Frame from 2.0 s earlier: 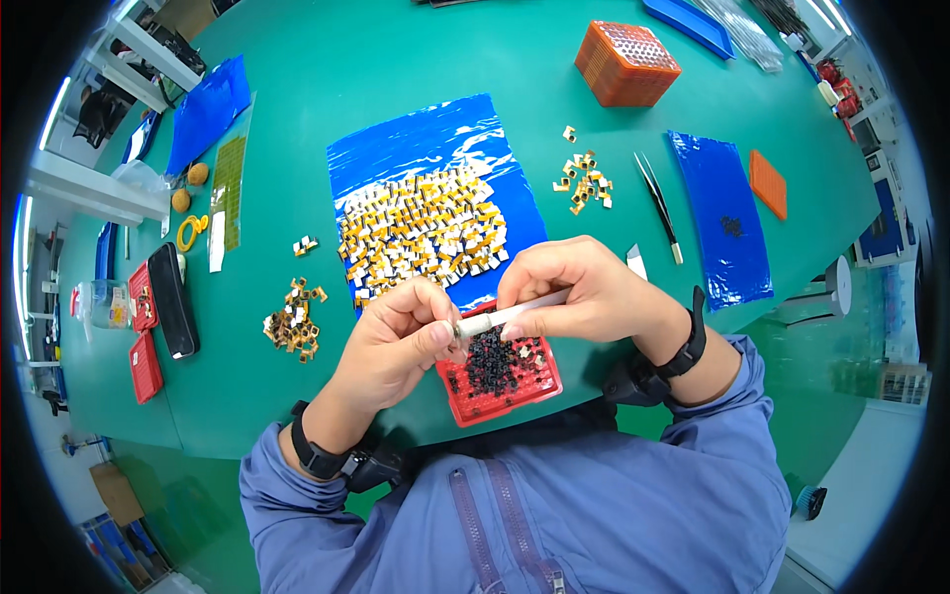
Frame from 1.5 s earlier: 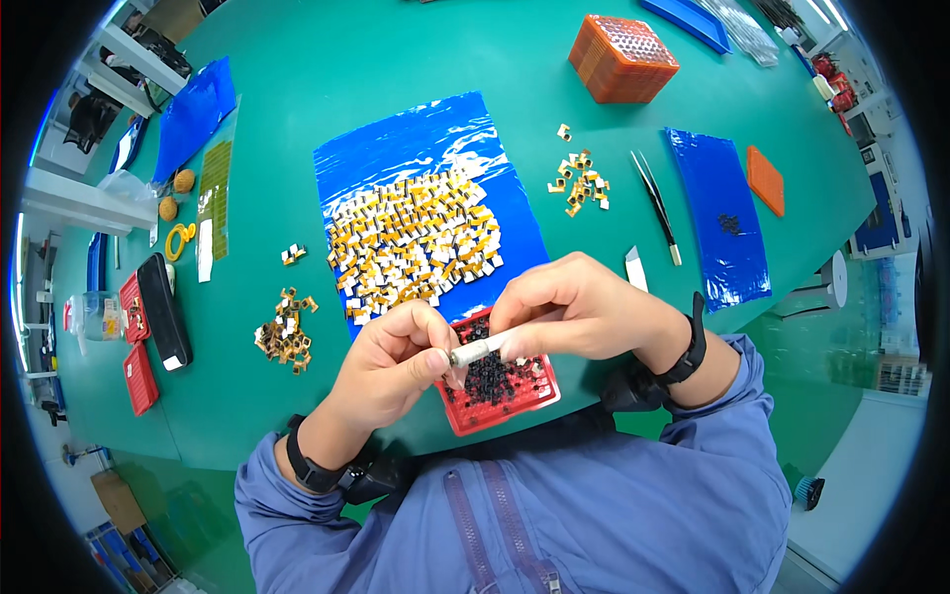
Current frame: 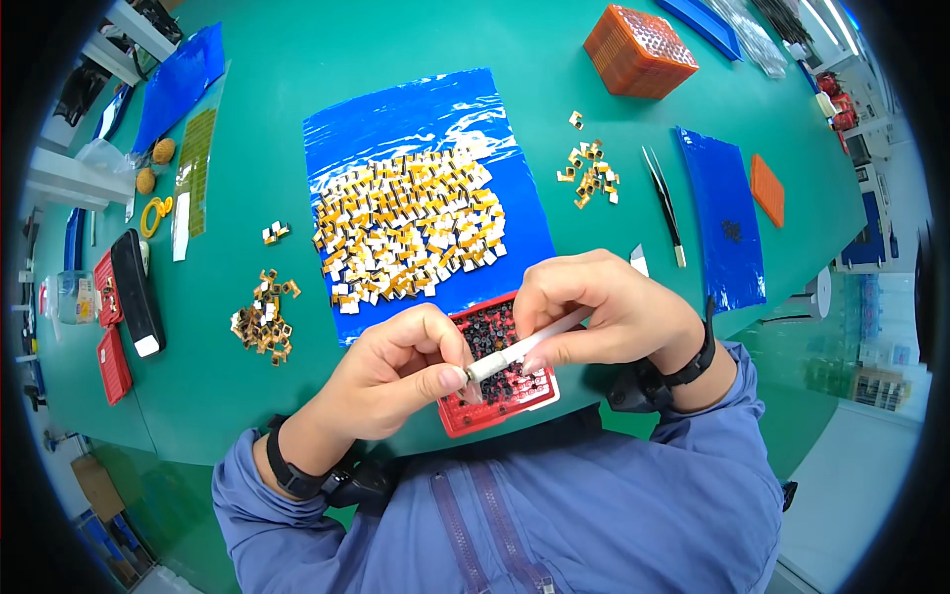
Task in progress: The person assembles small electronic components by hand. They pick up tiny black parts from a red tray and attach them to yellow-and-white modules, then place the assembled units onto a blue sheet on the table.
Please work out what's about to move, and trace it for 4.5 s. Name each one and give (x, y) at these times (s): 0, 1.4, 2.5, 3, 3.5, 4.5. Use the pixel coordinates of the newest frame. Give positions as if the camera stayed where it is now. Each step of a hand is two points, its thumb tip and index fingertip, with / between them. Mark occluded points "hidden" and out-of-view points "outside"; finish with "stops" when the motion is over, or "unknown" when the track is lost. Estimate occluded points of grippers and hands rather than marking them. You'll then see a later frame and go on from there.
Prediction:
white pen-shaped driver tool: (525, 345) (546, 289) (542, 291) (542, 292) (548, 289) (554, 278)
yellow-and-white module: (466, 377) (476, 397) (476, 409) (477, 412) (338, 307) hidden
left hand: (458, 372)/(455, 367) (459, 401)/(468, 402) (458, 416)/(464, 411) (462, 419)/(464, 413) (330, 321)/(322, 311) (253, 260)/(241, 243)
right hand: (530, 359)/(526, 348) (542, 308)/(549, 289) (540, 314)/(550, 292) (539, 312)/(550, 290) (543, 308)/(556, 290) (547, 292)/(558, 279)

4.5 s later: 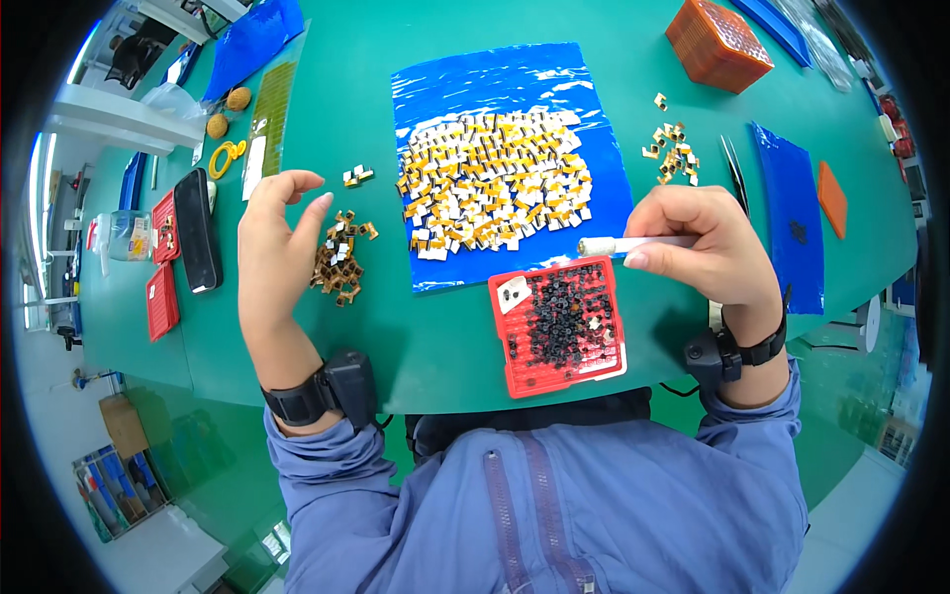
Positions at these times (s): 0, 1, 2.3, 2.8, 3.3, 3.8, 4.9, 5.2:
white pen-shaped driver tool: (635, 245) (589, 293) (582, 322) (582, 327) (586, 333) (611, 300) stops
yellow-and-white module: hidden (503, 319) (531, 337) (531, 346) (537, 357) (541, 377) (539, 389) (540, 390)
left hand: (329, 201)/(318, 184) (505, 327)/(509, 308) (522, 345)/(517, 331) (524, 355)/(521, 342) (523, 363)/(531, 353) (524, 387)/(537, 379) (522, 401)/(531, 391) (526, 397)/(526, 392)
right hand: (628, 257)/(639, 247) (594, 312)/(596, 295) (592, 324)/(589, 317) (594, 333)/(593, 323) (600, 349)/(602, 328) (613, 322)/(618, 302) (610, 319)/(618, 298) unknown

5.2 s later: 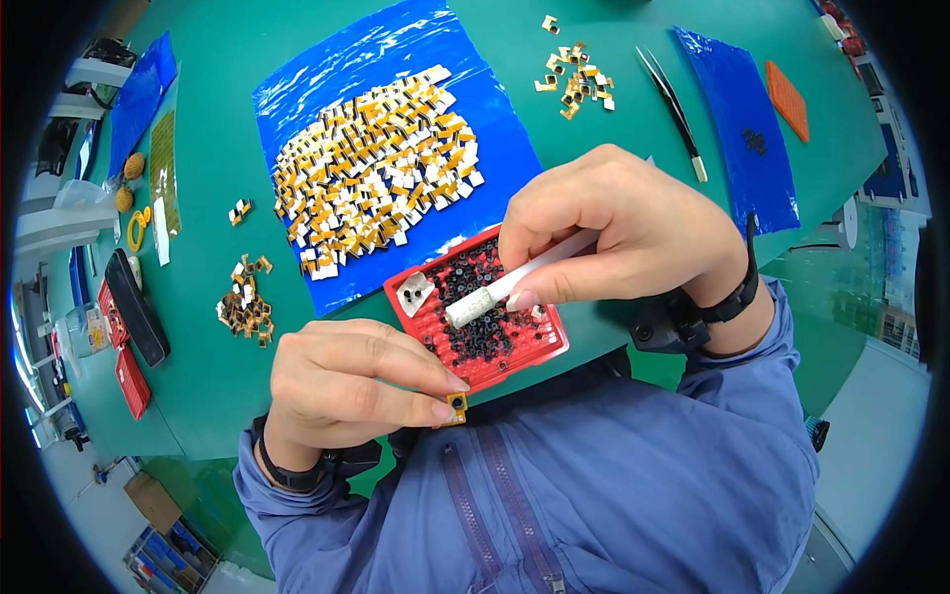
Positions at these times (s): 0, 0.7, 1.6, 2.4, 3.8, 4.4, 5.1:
white pen-shaped driver tool: (517, 278) (515, 278) (553, 279) (550, 377) (680, 249) (612, 454) (606, 452)
white-handled craft knife: (661, 190) (661, 190) (661, 190) (661, 190) (666, 209) (541, 405) (539, 405)
yellow-and-white module: (457, 405) (460, 408) (462, 385) (465, 390) (454, 410) (462, 398) (461, 421)
left hand: (445, 415)/(440, 412) (445, 428)/(444, 415) (450, 398)/(453, 396) (454, 398)/(457, 402) (445, 408)/(458, 421) (441, 415)/(457, 406) (443, 437)/(461, 427)

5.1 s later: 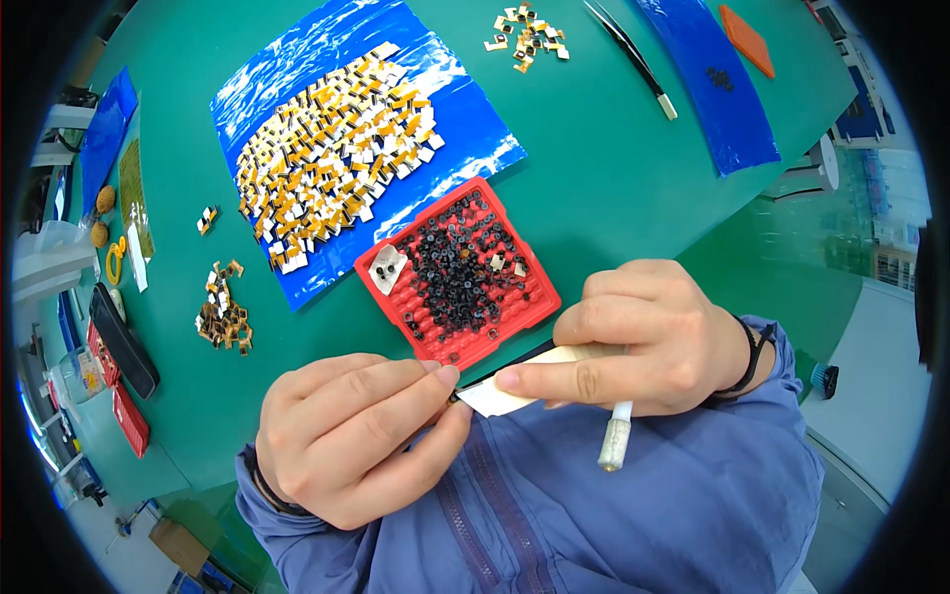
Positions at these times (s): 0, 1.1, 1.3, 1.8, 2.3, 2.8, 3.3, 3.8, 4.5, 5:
white pen-shaped driver tool: (622, 411) (637, 397) (631, 401) (623, 403) (632, 402) (628, 397) (622, 398) stops
yellow-and-white module: (453, 398) (453, 412) (454, 412) (456, 432) (453, 419) (455, 397) (456, 388) (454, 396) (452, 390) (459, 404)
left hand: (437, 420)/(453, 404) (451, 417)/(454, 425) (450, 416)/(454, 426) (448, 436)/(450, 444) (447, 427)/(451, 433) (444, 416)/(455, 410) (433, 416)/(455, 402) (435, 424)/(455, 411) (433, 410)/(454, 403) (447, 395)/(459, 409)
right hand: (569, 379)/(521, 373) (570, 371)/(529, 381) (564, 379)/(523, 384) (555, 381)/(514, 395) (559, 379)/(521, 392) (558, 382)/(522, 381) (552, 391)/(515, 380) (547, 397)/(508, 385) (550, 388)/(510, 380) (548, 385)/(512, 377)

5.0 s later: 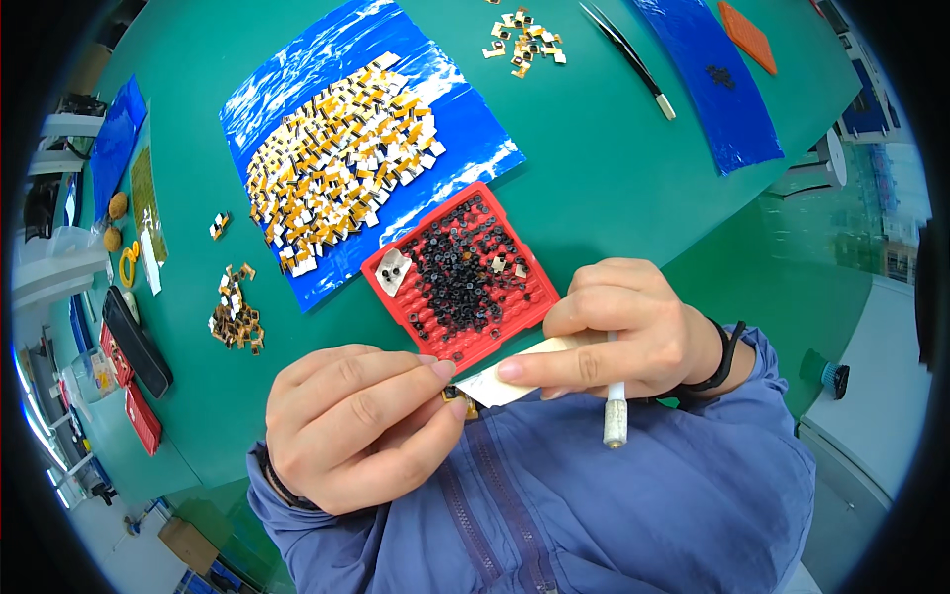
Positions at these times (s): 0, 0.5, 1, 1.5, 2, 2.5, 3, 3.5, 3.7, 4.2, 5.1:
white pen-shaped driver tool: (616, 391) (614, 391) (615, 396) (621, 397) (608, 351) (653, 229) (530, 350) (415, 166) (346, 215) (329, 216) (458, 101)
white-handled craft knife: (534, 355) (534, 360) (542, 363) (549, 365) (549, 309) (633, 182) (660, 77) stops
yellow-and-white module: (459, 399) (463, 411) (462, 425) (461, 423) (446, 396) (440, 350) (437, 329) hidden hidden hidden hidden
left hand: (448, 391)/(457, 403) (456, 407)/(455, 414) (451, 423)/(449, 430) (450, 422)/(449, 430) (432, 399)/(437, 395) (424, 351)/(431, 329) (430, 330)/(410, 320) (479, 359)/(492, 337) (483, 374)/(496, 341) (483, 369)/(493, 336) (251, 253)/(239, 249)
right hand: (547, 383)/(510, 374) (544, 387)/(510, 381) (544, 388)/(511, 389) (547, 402)/(513, 392) (555, 335)/(526, 306) (627, 201)/(632, 154) (460, 350)/(464, 323) (374, 206)/(375, 185) (348, 239)/(344, 225) (347, 247)/(334, 227) (458, 137)/(443, 120)

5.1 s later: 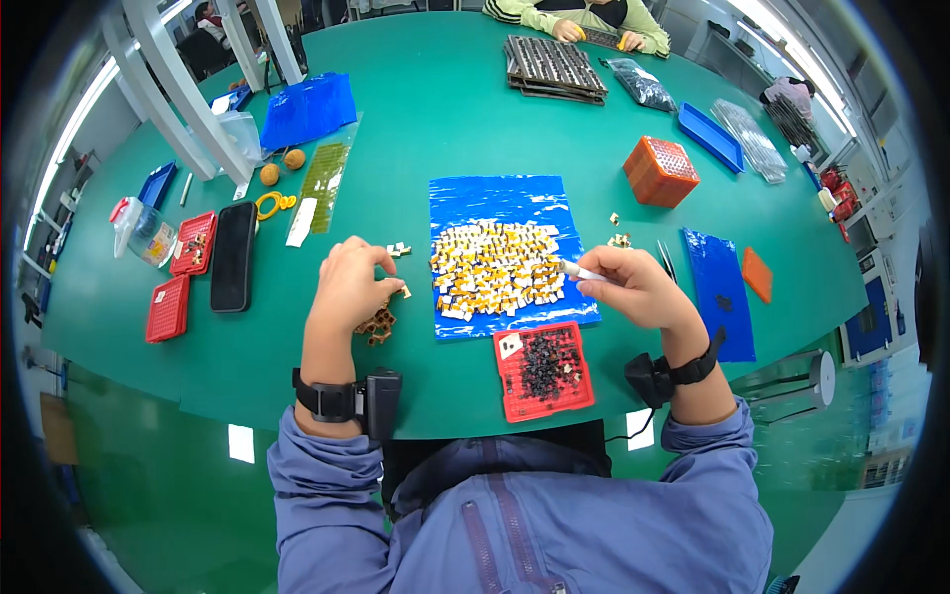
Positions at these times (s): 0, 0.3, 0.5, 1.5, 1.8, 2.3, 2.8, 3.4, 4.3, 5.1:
white pen-shaped driver tool: (588, 275) (584, 284) (575, 301) (548, 336) (555, 336) (552, 339) (555, 338) (554, 348) (580, 285) (575, 288)
yellow-and-white module: (404, 291) (402, 303) (397, 300) (515, 335) (516, 337) (517, 341) (518, 343) (520, 354) (530, 377) (528, 380)
left hand: (397, 283)/(390, 274) (394, 302)/(387, 293) (390, 297)/(383, 291) (503, 320)/(514, 326) (507, 327)/(505, 328) (514, 330)/(506, 333) (512, 336)/(507, 336) (517, 346)/(507, 346) (516, 385)/(522, 376) (511, 385)/(519, 377)
right hand: (581, 292)/(575, 280) (577, 294)/(568, 287) (576, 314)/(563, 299) (558, 330)/(559, 345) (558, 343)/(552, 340) (561, 339)/(560, 341) (563, 343)/(560, 341) (566, 356)/(560, 350) (576, 289)/(575, 288) (571, 295)/(571, 290)

